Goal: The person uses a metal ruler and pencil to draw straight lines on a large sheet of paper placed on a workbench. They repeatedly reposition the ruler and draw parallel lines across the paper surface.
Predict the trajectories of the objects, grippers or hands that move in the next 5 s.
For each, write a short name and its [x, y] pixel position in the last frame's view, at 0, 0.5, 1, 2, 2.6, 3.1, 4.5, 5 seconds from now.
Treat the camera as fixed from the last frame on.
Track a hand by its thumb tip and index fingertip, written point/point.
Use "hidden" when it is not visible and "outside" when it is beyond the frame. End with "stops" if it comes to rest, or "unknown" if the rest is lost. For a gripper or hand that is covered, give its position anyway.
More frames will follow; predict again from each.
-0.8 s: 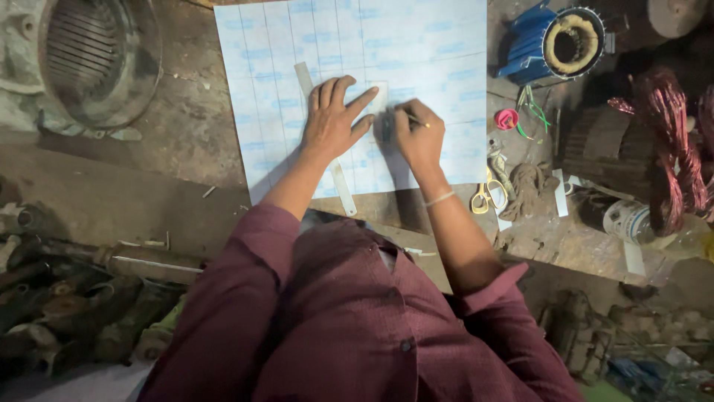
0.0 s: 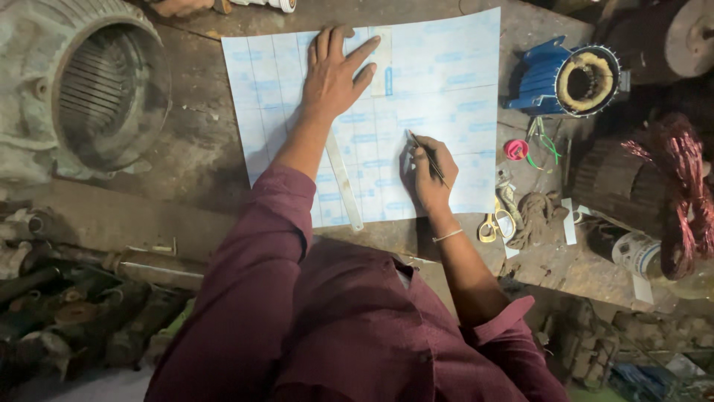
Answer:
metal ruler: [335, 156] [335, 156] [335, 156] [383, 101] [383, 99] [381, 97] [384, 97] [386, 105]
pencil: [427, 157] [411, 53] [389, 101] [416, 179] [416, 177] [416, 179] [417, 128] [407, 46]
small rectangular paper template: [382, 63] [377, 63] [383, 56] [451, 121] stops
left hand: [373, 69]/[377, 39] [370, 66]/[374, 36] [349, 82]/[353, 47] [387, 120]/[381, 54] [384, 128]/[381, 55] [385, 131]/[381, 53] [384, 132]/[380, 54] [382, 135]/[378, 59]
right hand: [419, 149]/[420, 142] [401, 48]/[402, 41] [390, 101]/[383, 75] [399, 184]/[408, 168] [397, 183]/[406, 166] [399, 182]/[407, 166] [411, 126]/[410, 120] [401, 44]/[399, 33]

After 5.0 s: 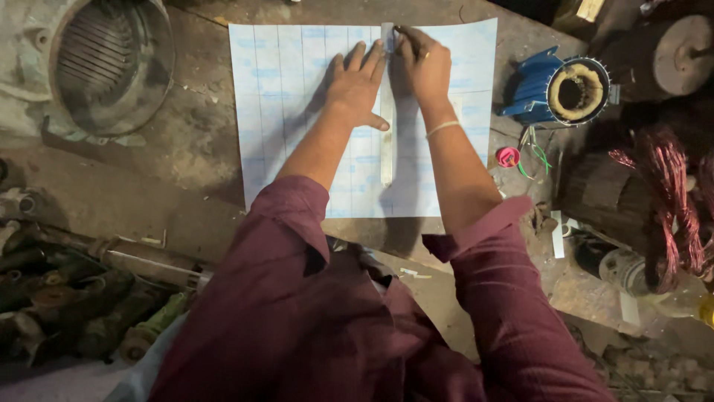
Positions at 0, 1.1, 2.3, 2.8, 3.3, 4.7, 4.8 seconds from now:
metal ruler: [387, 104] [389, 187] [388, 177] [386, 173] [385, 172] [325, 168] [325, 168]
pencil: [411, 40] [413, 243] [418, 231] [409, 245] [417, 145] [440, 295] [441, 297]
small rectangular paper template: [452, 121] [452, 121] [452, 121] [452, 121] [452, 121] [406, 236] [408, 234]
left hand: [382, 130]/[381, 53] [384, 201]/[385, 132] [381, 199]/[382, 129] [383, 191]/[382, 122] [381, 193]/[383, 124] [402, 256]/[411, 234] [403, 253]/[413, 232]
right hand: [404, 37]/[403, 28] [391, 251]/[406, 231] [412, 231]/[412, 215] [401, 242]/[401, 230] [405, 142]/[404, 139] [430, 290]/[432, 272] [430, 292]/[434, 273]

